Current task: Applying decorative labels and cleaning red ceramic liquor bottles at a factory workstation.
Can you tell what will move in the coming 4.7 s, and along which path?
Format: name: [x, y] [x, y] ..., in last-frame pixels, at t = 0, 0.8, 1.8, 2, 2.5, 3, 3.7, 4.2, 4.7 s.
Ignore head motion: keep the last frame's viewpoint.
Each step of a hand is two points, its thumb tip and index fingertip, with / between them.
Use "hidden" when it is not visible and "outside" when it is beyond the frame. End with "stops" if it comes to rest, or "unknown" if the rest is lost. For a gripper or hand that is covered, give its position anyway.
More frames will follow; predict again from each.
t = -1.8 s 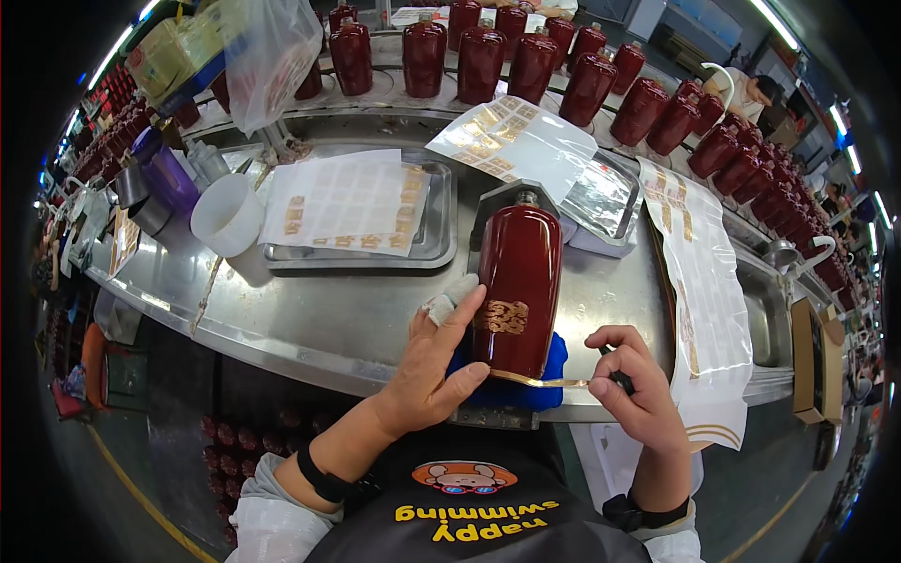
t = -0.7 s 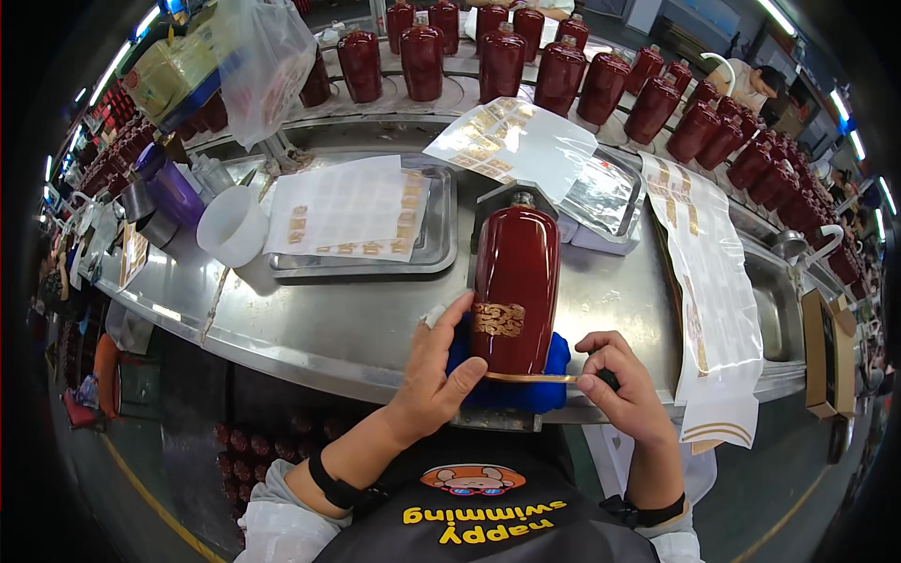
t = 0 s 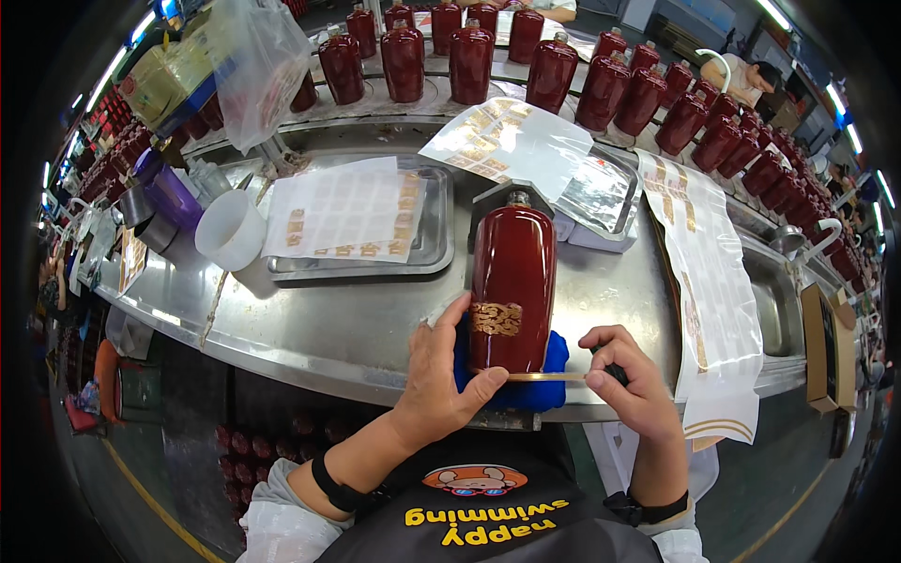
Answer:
thin gold decal strip: [538, 376] [507, 378] [507, 376] [507, 376] [521, 377] [520, 377] [506, 376] stops
dark green squeegee: [615, 374] [579, 375] [572, 374] [569, 375] [571, 376] [569, 380] [561, 378] [563, 377] [570, 380]
left hand: [504, 374]/[460, 297] [501, 388]/[464, 300] [508, 383]/[525, 373] [505, 379]/[505, 357] [483, 401]/[493, 405] [480, 402]/[492, 405] [502, 380]/[508, 358] [488, 383]/[478, 353] [470, 392]/[475, 385]
right hand: [587, 381]/[593, 379] [553, 378]/[560, 380] [543, 380]/[552, 376] [541, 383]/[551, 378] [544, 384]/[549, 376] [539, 389]/[547, 380] [534, 382]/[543, 375] [537, 381]/[544, 366] [572, 368]/[577, 348]

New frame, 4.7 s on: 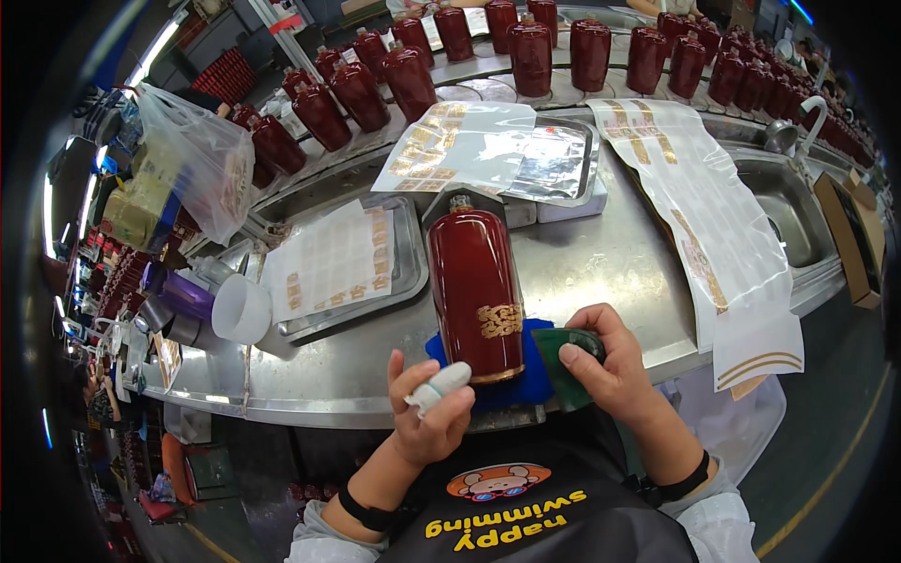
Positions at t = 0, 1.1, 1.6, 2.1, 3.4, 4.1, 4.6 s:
dark green squeegee: [566, 363] [553, 389] [553, 388] [567, 370] stops
left hand: [472, 398]/[468, 391] [485, 383]/[452, 339] [495, 390]/[466, 353] [495, 384]/[454, 333] [502, 386]/[456, 319] [487, 380]/[453, 319] [489, 383]/[452, 321]
right hand: [563, 351]/[567, 328] [544, 382]/[546, 367] [546, 382]/[545, 366] [565, 364]/[554, 347] [542, 381]/[543, 372] [532, 378]/[541, 371] [533, 374]/[542, 368]

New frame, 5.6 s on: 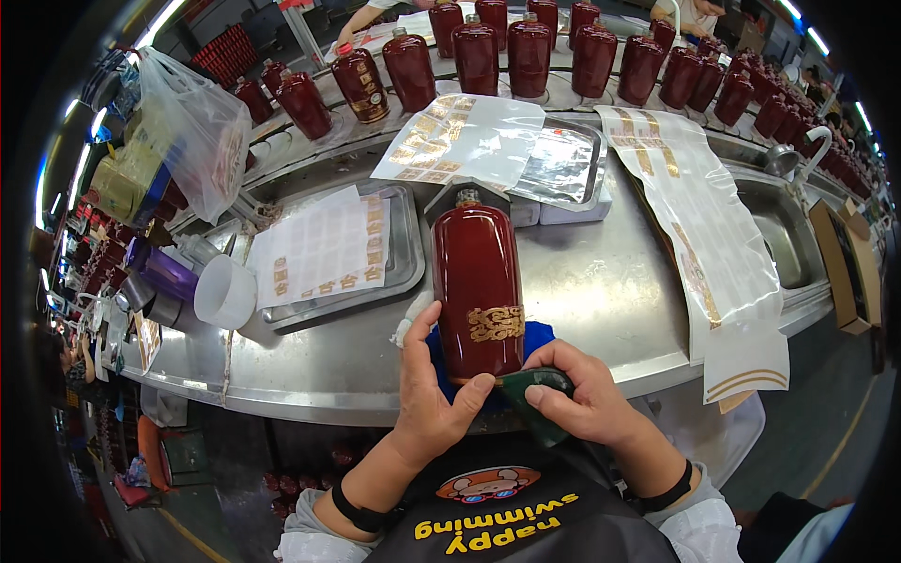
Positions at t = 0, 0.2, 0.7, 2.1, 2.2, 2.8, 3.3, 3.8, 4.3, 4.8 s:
thin gold decal strip: [465, 381] [462, 380] [460, 381] [461, 380] [494, 379] [495, 379] [495, 379] [485, 379] stops
dark green squeegee: [538, 400] [537, 398] [538, 398] [538, 399] [537, 399] [547, 394] [550, 391] [530, 375] stops
left hand: [491, 376]/[433, 306] [491, 377]/[432, 306] [489, 377]/[433, 307] [485, 376]/[430, 310] [480, 377]/[427, 312] [482, 403]/[498, 409] [468, 407]/[478, 413] [494, 377]/[479, 335] [482, 380]/[466, 335] [495, 379]/[460, 324]
right hand: [531, 395]/[529, 372] [531, 393]/[529, 370] [531, 393]/[530, 370] [533, 392]/[532, 370] [534, 392]/[532, 370] [544, 385]/[541, 367] [545, 381]/[544, 364] [522, 368]/[527, 348] stops

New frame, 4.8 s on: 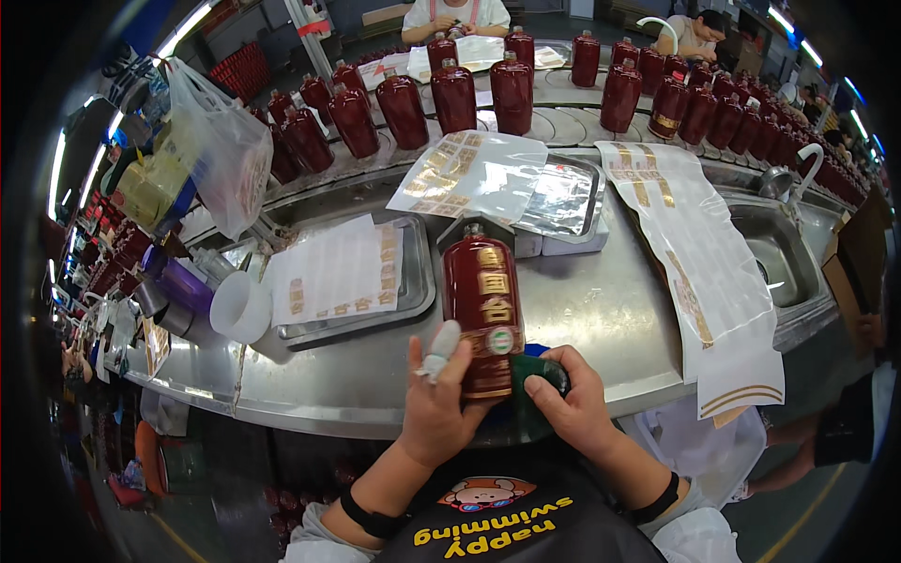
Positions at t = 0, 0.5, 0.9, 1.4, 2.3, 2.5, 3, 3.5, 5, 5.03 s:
red ceramic liquor bottle: [483, 312] [482, 313] [483, 314] [484, 314] [502, 319] stops
thin gold decal strip: [487, 394] [484, 396] [486, 395] [486, 395] [508, 403] stops
dark green squeegee: [536, 388] [535, 391] [536, 392] [539, 391] [625, 357] [637, 336] [650, 310] [639, 289] hidden hidden
left hand: [499, 396]/[468, 344] [495, 398]/[455, 334] [500, 403]/[454, 334] [487, 411]/[436, 348] [401, 302]/[399, 289] [406, 208]/[399, 213] [419, 193]/[411, 195] [407, 184]/[404, 188] [455, 302]/[450, 261] [453, 319]/[448, 278]
right hand: [526, 381]/[536, 367] [528, 381]/[537, 368] [527, 383]/[534, 370] [530, 382]/[538, 368] [623, 350]/[611, 320] [637, 323]/[614, 308] [645, 300]/[622, 283] [631, 286]/[607, 270] [511, 180]/[510, 169] [511, 178]/[510, 166]

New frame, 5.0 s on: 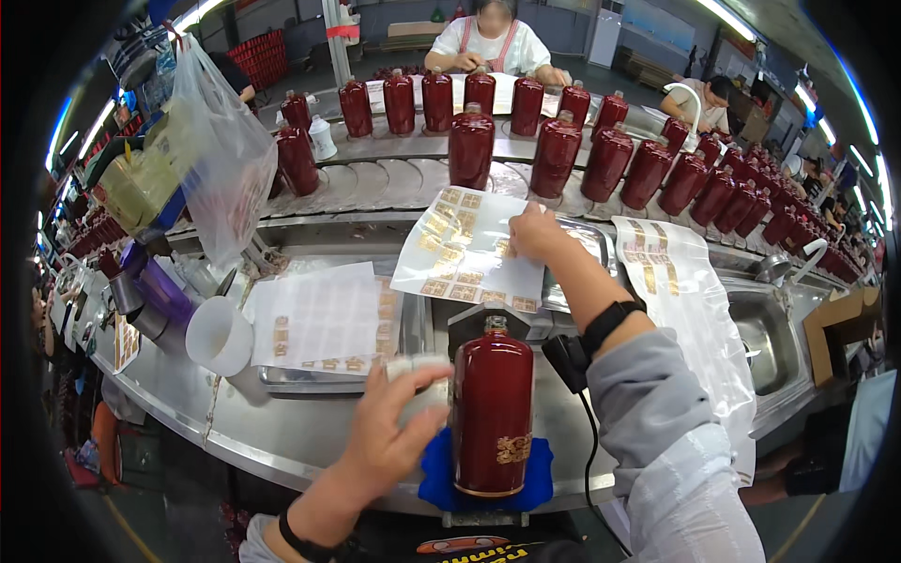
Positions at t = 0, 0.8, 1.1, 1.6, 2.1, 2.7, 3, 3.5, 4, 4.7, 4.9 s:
red ceramic liquor bottle: [493, 411] [479, 401] [467, 399] [480, 411] [485, 419] [476, 418] [472, 417] [460, 413] [451, 409] [448, 405] [447, 403]
thin gold decal strip: [489, 493] [473, 486] [462, 484] [476, 494] [482, 501] [472, 498] [468, 496] [453, 492] [437, 487] [430, 486] [427, 483]
dark green squeegee: hidden hidden hidden hidden hidden hidden hidden [538, 392] [491, 454] [484, 454] [482, 452]
glossy sheet of square gold decals: [473, 249] [448, 256] stops
square gold character decal: hidden [494, 400] [479, 395] [486, 401] [488, 407] [483, 403] [480, 400] [468, 395] [460, 391] [456, 385] [455, 384]
left hand: [447, 407]/[446, 362] [486, 490]/[434, 402] [461, 478]/[419, 390] [470, 396]/[449, 348] [471, 392]/[449, 351] [470, 394]/[444, 352] [466, 394]/[440, 350] [451, 387]/[430, 348] [448, 382]/[428, 345] [442, 377]/[425, 342] [434, 372]/[418, 338]
right hand: [517, 246]/[516, 233] [517, 387]/[522, 377] [489, 384]/[495, 375] [504, 390]/[517, 378] [500, 399]/[520, 389] [493, 397]/[514, 388] [491, 393]/[509, 386] [512, 386]/[521, 363] [495, 431]/[499, 424] [488, 429]/[493, 426] [481, 426]/[487, 422]

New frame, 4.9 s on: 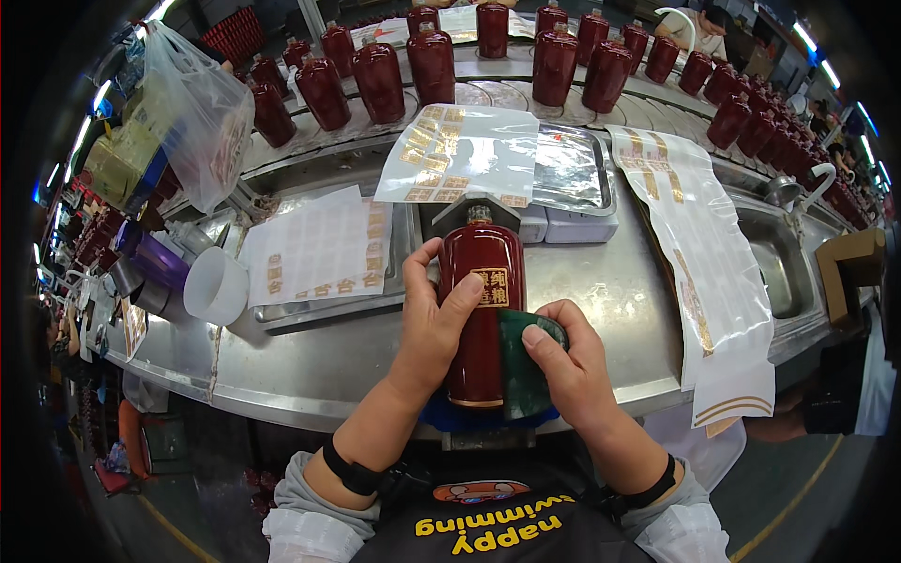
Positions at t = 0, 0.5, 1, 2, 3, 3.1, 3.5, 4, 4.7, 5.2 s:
red ceramic liquor bottle: [483, 310] [482, 312] [482, 311] [476, 308] [478, 316] [477, 315] [478, 315] [473, 312] [351, 351] [223, 471]
dark green squeegee: [528, 360] [543, 321] [497, 294] [535, 267] [494, 225] [499, 268] [473, 225] [595, 163] hidden hidden
left hand: [471, 275]/[444, 241] [477, 282]/[446, 246] [450, 281]/[445, 245] [469, 362]/[446, 280] [431, 342]/[410, 286] [432, 343]/[411, 287] [437, 356]/[418, 292] [437, 213]/[464, 228] [341, 416]/[299, 356] [211, 471]/[206, 474]
right hand: [526, 331]/[529, 327] [532, 309]/[537, 293] [511, 312]/[505, 293] [518, 271]/[525, 253] [487, 269]/[484, 249] [513, 283]/[504, 266] [470, 261]/[482, 243] [599, 164]/[582, 141] [569, 80]/[572, 68] [535, 300]/[536, 277]

